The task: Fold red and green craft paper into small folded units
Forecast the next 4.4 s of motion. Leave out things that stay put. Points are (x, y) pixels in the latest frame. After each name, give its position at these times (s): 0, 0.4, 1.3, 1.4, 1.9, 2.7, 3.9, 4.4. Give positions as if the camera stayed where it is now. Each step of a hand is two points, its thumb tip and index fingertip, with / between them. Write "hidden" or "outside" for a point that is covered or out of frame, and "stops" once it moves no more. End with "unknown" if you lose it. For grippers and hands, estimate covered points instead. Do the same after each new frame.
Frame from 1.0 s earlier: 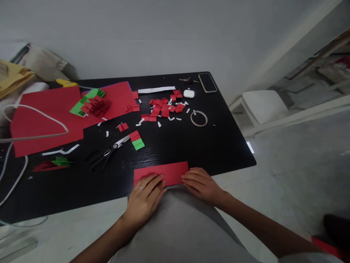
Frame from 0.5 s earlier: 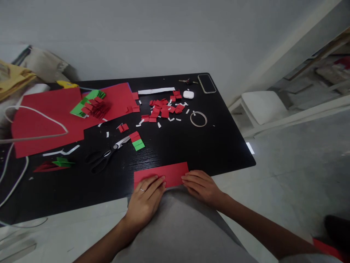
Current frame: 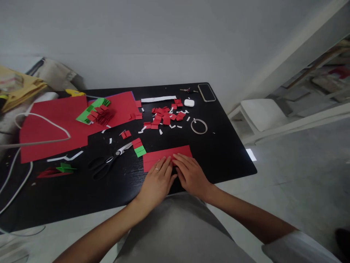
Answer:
left hand: (174, 174)/(173, 163) (178, 174)/(174, 162) (159, 176)/(153, 161) (158, 176)/(154, 161) (158, 175)/(153, 160) (156, 173)/(153, 161) (162, 162)/(163, 163) (170, 157)/(166, 161)
right hand: (179, 168)/(171, 160) (183, 168)/(178, 159) (168, 167)/(164, 161) (157, 169)/(153, 164) (184, 164)/(179, 158) (160, 157)/(161, 161) (180, 155)/(182, 159) (178, 159)/(178, 160)

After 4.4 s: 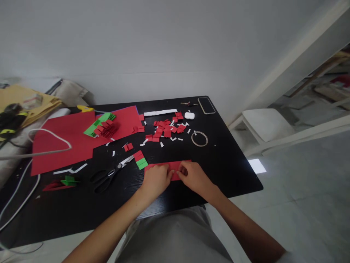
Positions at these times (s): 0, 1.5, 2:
left hand: (171, 170)/(167, 174) (153, 172)/(150, 180) (137, 171)/(132, 183)

